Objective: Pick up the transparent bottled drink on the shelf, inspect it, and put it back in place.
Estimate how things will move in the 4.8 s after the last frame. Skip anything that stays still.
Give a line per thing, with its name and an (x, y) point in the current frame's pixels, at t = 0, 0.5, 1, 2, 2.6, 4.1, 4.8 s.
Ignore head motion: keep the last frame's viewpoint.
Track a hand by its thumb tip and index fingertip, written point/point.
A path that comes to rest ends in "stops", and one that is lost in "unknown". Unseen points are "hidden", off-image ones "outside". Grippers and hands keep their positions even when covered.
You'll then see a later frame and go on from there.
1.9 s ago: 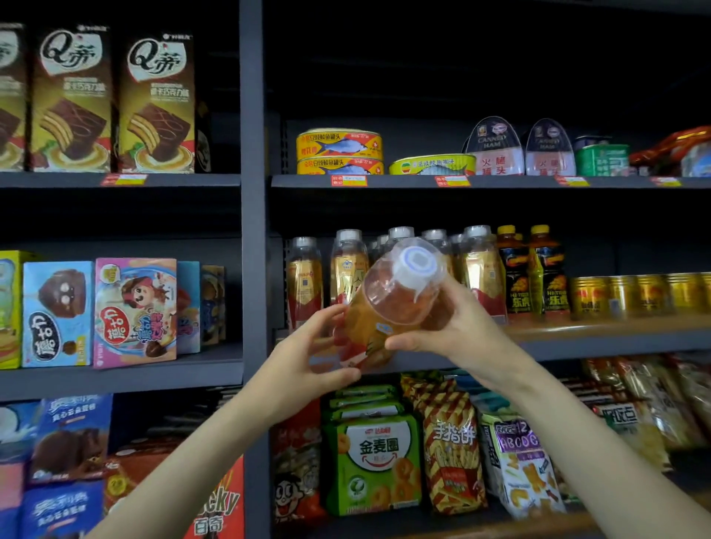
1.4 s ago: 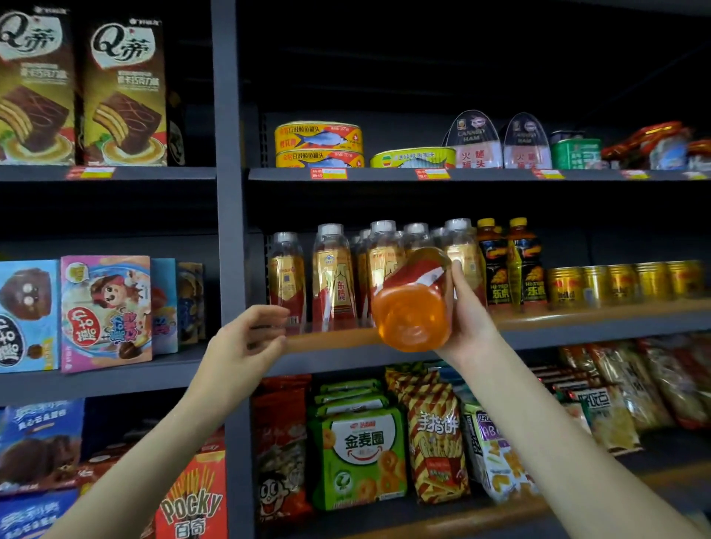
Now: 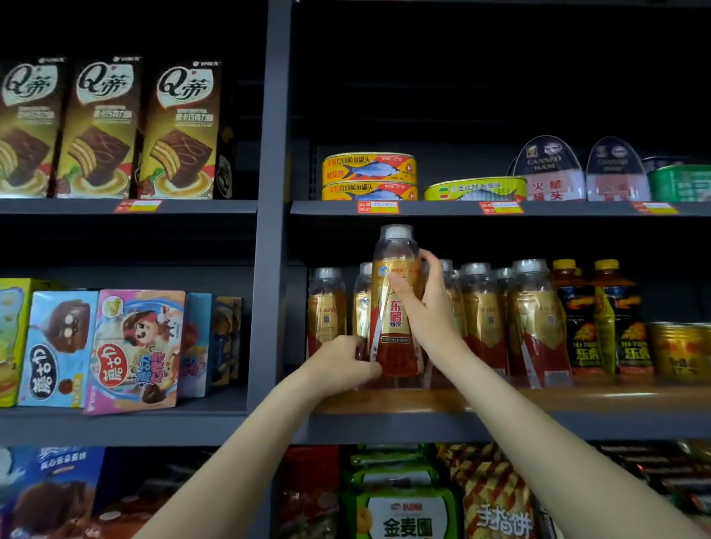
clear drink bottle with gold-red label: (397, 303) (393, 306) (396, 325) (397, 325) (391, 318) stops
clear drink bottle with gold-red label: (327, 317) (327, 317) (327, 317) (329, 327) (347, 297) (439, 323) (456, 347)
left hand: (381, 367)/(381, 353) (379, 360)/(380, 359) (389, 364)/(372, 292) (350, 328)/(305, 283) (363, 320)/(334, 240) (378, 405)/(367, 328) (430, 405)/(410, 320)
right hand: (391, 273)/(413, 245) (385, 274)/(409, 245) (388, 317)/(398, 264) (371, 351)/(383, 295) (395, 295)/(393, 275) (458, 323)/(475, 255) (487, 318)/(477, 302)

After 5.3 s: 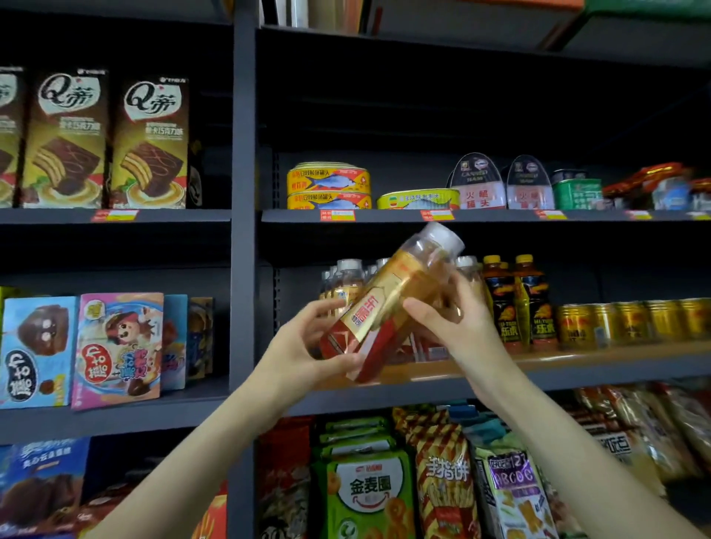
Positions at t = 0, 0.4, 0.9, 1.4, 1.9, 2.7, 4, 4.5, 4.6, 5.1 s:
clear drink bottle with gold-red label: (391, 303) (386, 311) (379, 324) (384, 317) (306, 293) (300, 318) stops
left hand: (366, 359)/(350, 301) (356, 379)/(336, 323) (335, 369)/(338, 335) (341, 347)/(315, 289) (330, 319)/(295, 300) (317, 340)/(300, 332) (314, 343)/(273, 292) (315, 344)/(275, 293) (315, 341)/(274, 293) (319, 341)/(281, 287)
right hand: (402, 306)/(419, 266) (385, 333)/(400, 282) (416, 316)/(389, 304) (422, 282)/(408, 291) (360, 256)/(363, 252) (328, 334)/(350, 270) (326, 322)/(345, 264) (323, 322)/(344, 261) (322, 325)/(343, 264) (383, 338)/(400, 282)

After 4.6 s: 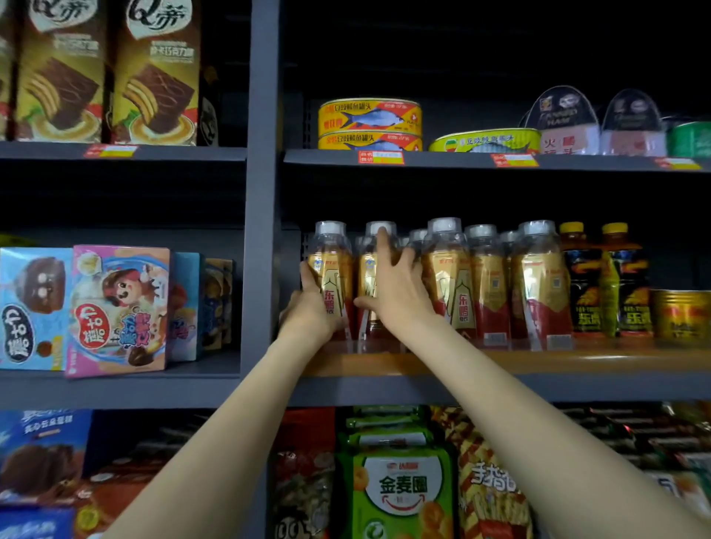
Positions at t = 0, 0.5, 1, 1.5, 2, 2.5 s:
clear drink bottle with gold-red label: (448, 284) (444, 287) (440, 286) (440, 286) (456, 282) (466, 283)
left hand: (344, 316)/(299, 257) (349, 316)/(306, 250) (383, 306)/(362, 273) (401, 315)/(355, 293) (446, 318)/(441, 292) (469, 322)/(458, 293)
right hand: (354, 297)/(382, 224) (429, 317)/(454, 249) (425, 326)/(457, 257) (427, 324)/(459, 275) (505, 299)/(529, 271) (461, 295)/(497, 224)

